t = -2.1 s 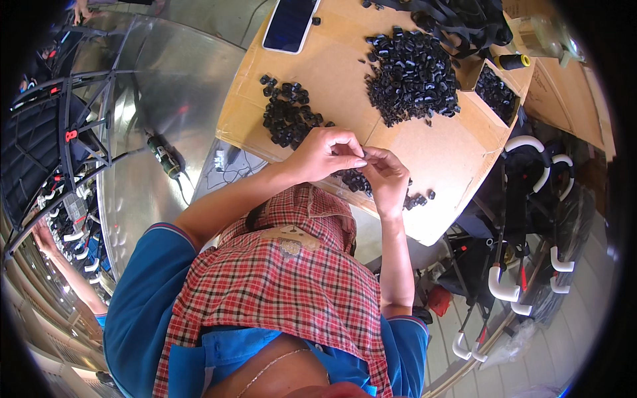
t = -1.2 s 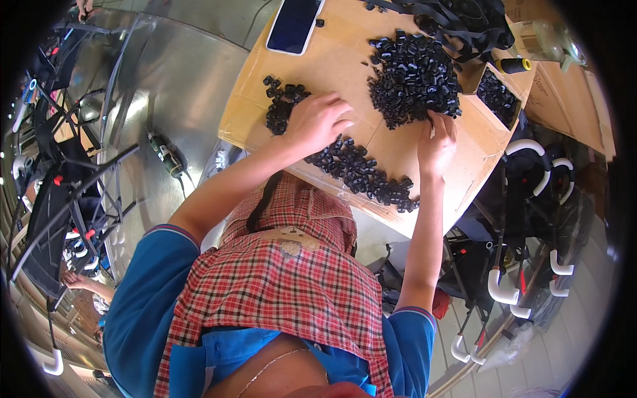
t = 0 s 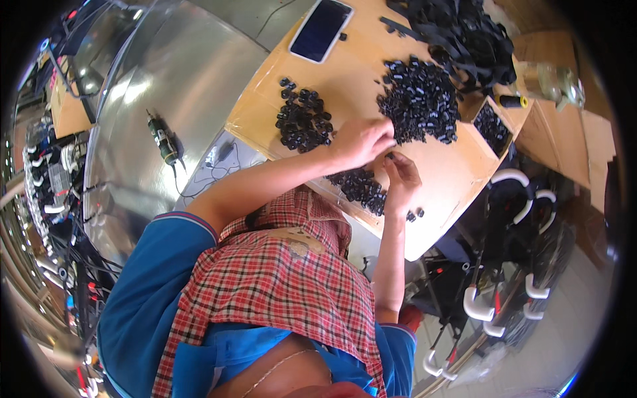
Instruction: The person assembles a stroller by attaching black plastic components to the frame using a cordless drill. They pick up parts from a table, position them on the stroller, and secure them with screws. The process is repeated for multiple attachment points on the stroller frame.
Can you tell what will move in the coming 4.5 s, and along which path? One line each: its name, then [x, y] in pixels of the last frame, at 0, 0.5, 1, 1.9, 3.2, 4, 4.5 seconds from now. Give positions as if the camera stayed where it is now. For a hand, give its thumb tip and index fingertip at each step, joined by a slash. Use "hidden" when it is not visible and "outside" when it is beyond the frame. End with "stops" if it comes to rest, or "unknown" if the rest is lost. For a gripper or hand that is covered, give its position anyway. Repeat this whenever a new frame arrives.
green electric screwdriver: [162, 139] [162, 139] [162, 139] [162, 139] [162, 139] [154, 179] [161, 186]
black stroller with white handles: hidden hidden hidden [57, 61] [57, 61] [57, 61] [79, 18]
small black plastic clip: [391, 141] [370, 163] [348, 123] hidden hidden hidden hidden
small black plastic clip: hidden hidden hidden [397, 101] [167, 130] [149, 35] hidden
left hand: [391, 143]/[385, 139] [366, 166]/[366, 163] [350, 131]/[348, 125] [394, 107]/[391, 109] [168, 145]/[162, 134] [155, 175]/[146, 184] [159, 184]/[147, 191]
right hand: [388, 160]/[393, 152] [368, 167]/[368, 154] [403, 122]/[408, 116] [409, 140]/[413, 140] [167, 128]/[166, 126] [146, 34]/[147, 33] unknown

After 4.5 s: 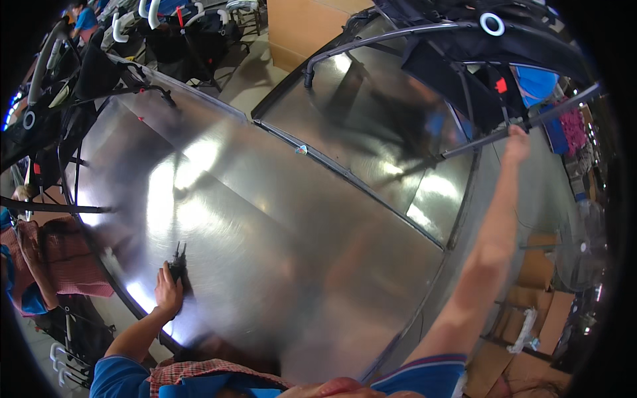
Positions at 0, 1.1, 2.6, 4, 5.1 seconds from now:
green electric screwdriver: [177, 273] [191, 261] [151, 314] [193, 266] [88, 397]
black stroller with white handles: [473, 68] [559, 133] outside outside outside
left hand: [179, 278]/[165, 259] [193, 271]/[178, 251] [163, 274]/[192, 257] [199, 258]/[193, 251] unknown
right hand: [512, 126]/[515, 129] [470, 267]/[478, 259] outside/[395, 380] outside unknown

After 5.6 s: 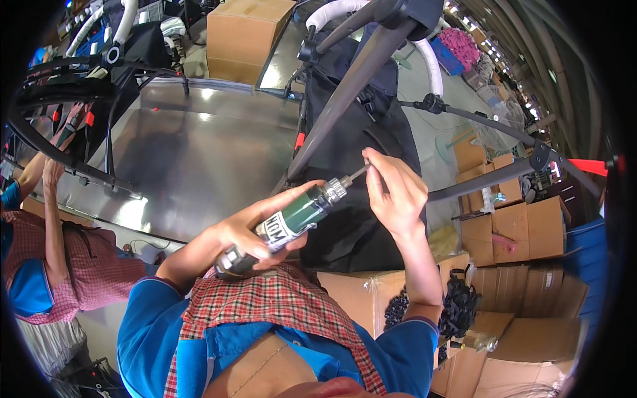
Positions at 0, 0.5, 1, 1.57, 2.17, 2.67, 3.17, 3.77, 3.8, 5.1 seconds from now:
green electric screwdriver: [292, 220] [254, 211] [256, 169] [286, 120] [308, 116] [311, 110] [312, 112] [369, 288] [368, 289] [354, 272]
black stroller with white handles: [358, 134] [360, 145] [353, 105] [346, 103] [346, 99] [344, 96] [367, 115] [367, 165] stops
small black plastic clip: [368, 162] [333, 118] [300, 87] [329, 54] [367, 51] [372, 44] hidden hidden hidden hidden
small black plastic clip: hidden hidden hidden hidden hidden hidden hidden [411, 284] [409, 285] [442, 237]
left hand: [263, 257]/[320, 190] [216, 278]/[276, 158] [230, 220]/[267, 129] [283, 159]/[302, 90] [321, 162]/[326, 75] [331, 152]/[332, 71] [291, 135]/[323, 88] [376, 308]/[387, 271] [379, 306]/[386, 272] [347, 308]/[384, 245]
right hand: [372, 163]/[373, 149] [381, 154]/[395, 132] [394, 40]/[390, 26] [351, 40]/[359, 27] [383, 50]/[379, 29] [382, 48]/[377, 26] [390, 63]/[390, 37] [413, 277]/[416, 275] [408, 279]/[412, 279] [442, 238]/[440, 238]

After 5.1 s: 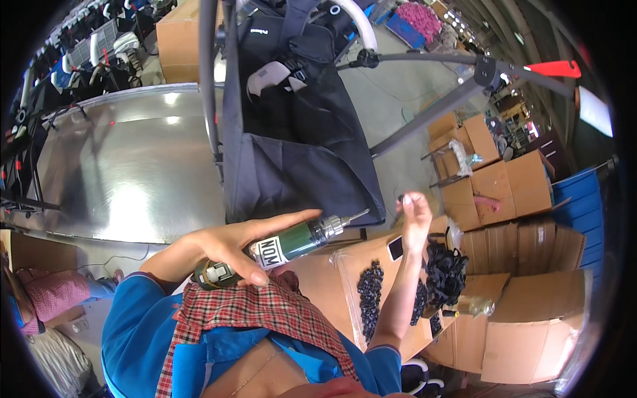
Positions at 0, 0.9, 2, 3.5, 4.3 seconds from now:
green electric screwdriver: [284, 246] [165, 193] [194, 93] [197, 92] [153, 135]
black stroller with white handles: [299, 114] [299, 114] [287, 72] [273, 69] [282, 96]
small black plastic clip: [401, 199] [260, 102] [233, 7] [235, 6] hidden
left hand: [264, 285]/[313, 212] [143, 247]/[205, 143] [193, 123]/[212, 56] [207, 125]/[206, 53] [135, 166]/[168, 90]
right hand: [402, 200]/[400, 201] [269, 87]/[265, 96] [256, 5]/outside [254, 6]/outside [294, 42]/[308, 14]

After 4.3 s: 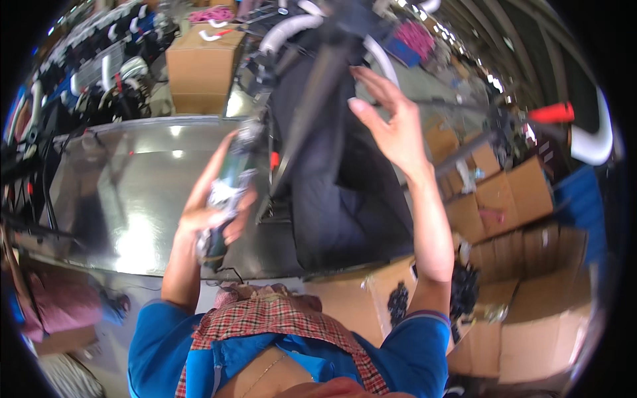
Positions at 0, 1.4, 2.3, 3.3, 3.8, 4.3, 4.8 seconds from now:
green electric screwdriver: [231, 184] [401, 295] [370, 313] [269, 340] [322, 321] [365, 309] [383, 297]
black stroller with white handles: [333, 144] [255, 172] [255, 172] [257, 159] [331, 191] [311, 191] [292, 181]
small black plastic clip: hidden [396, 279] [428, 252] [232, 228] [356, 192] [441, 196] [454, 196]
left hand: [222, 217]/[234, 136] [410, 315]/[401, 274] [370, 354]/[382, 266] [297, 390]/[234, 288] [313, 383]/[339, 323] [361, 364]/[364, 242] [387, 345]/[380, 231]
right hand: [357, 102]/[365, 74] [396, 275]/[398, 275] [433, 248]/[430, 246] [271, 125]/[261, 128] [438, 106]/[445, 102] [414, 102]/[414, 77] [412, 94]/[391, 63]

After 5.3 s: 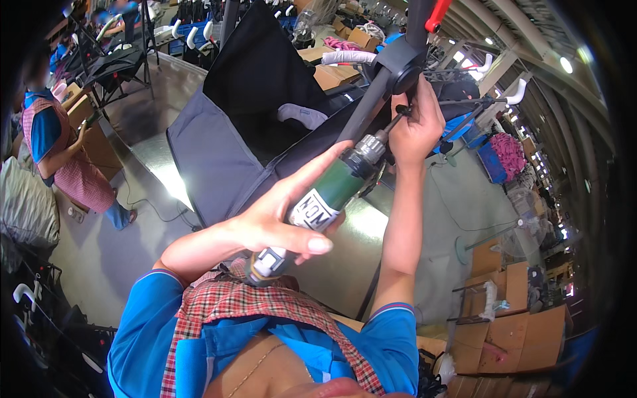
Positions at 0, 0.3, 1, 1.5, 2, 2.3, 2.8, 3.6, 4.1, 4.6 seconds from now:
green electric screwdriver: [325, 197] [340, 195] [349, 191] [351, 208] [318, 290] [324, 296] [325, 274] [316, 253] [345, 215] [355, 197]
black stroller with white handles: [287, 129] [289, 128] [288, 128] [296, 129] [301, 139] [301, 139] [301, 139] [301, 139] [296, 131] [296, 128]
small black plastic clip: [403, 110] [398, 98] [398, 94] hidden hidden hidden hidden hidden hidden hidden
small black plastic clip: hidden hidden hidden hidden [352, 342] [360, 326] [385, 261] [386, 212] [403, 137] [398, 119]
left hand: [327, 253]/[344, 150] [359, 244]/[365, 163] [364, 228]/[375, 164] [325, 247]/[371, 197] [316, 304]/[332, 284] [319, 313]/[337, 293] [317, 307]/[345, 257] [313, 296]/[341, 220] [353, 262]/[354, 172] [376, 233]/[361, 154]
right hand: [395, 88]/[413, 71] [397, 92]/[414, 70] [404, 90]/[411, 70] [423, 118]/[427, 93] [357, 338]/[359, 337] [363, 325]/[363, 326] [393, 258]/[388, 258] [393, 203]/[388, 206] [400, 112]/[411, 96] [398, 121]/[409, 99]

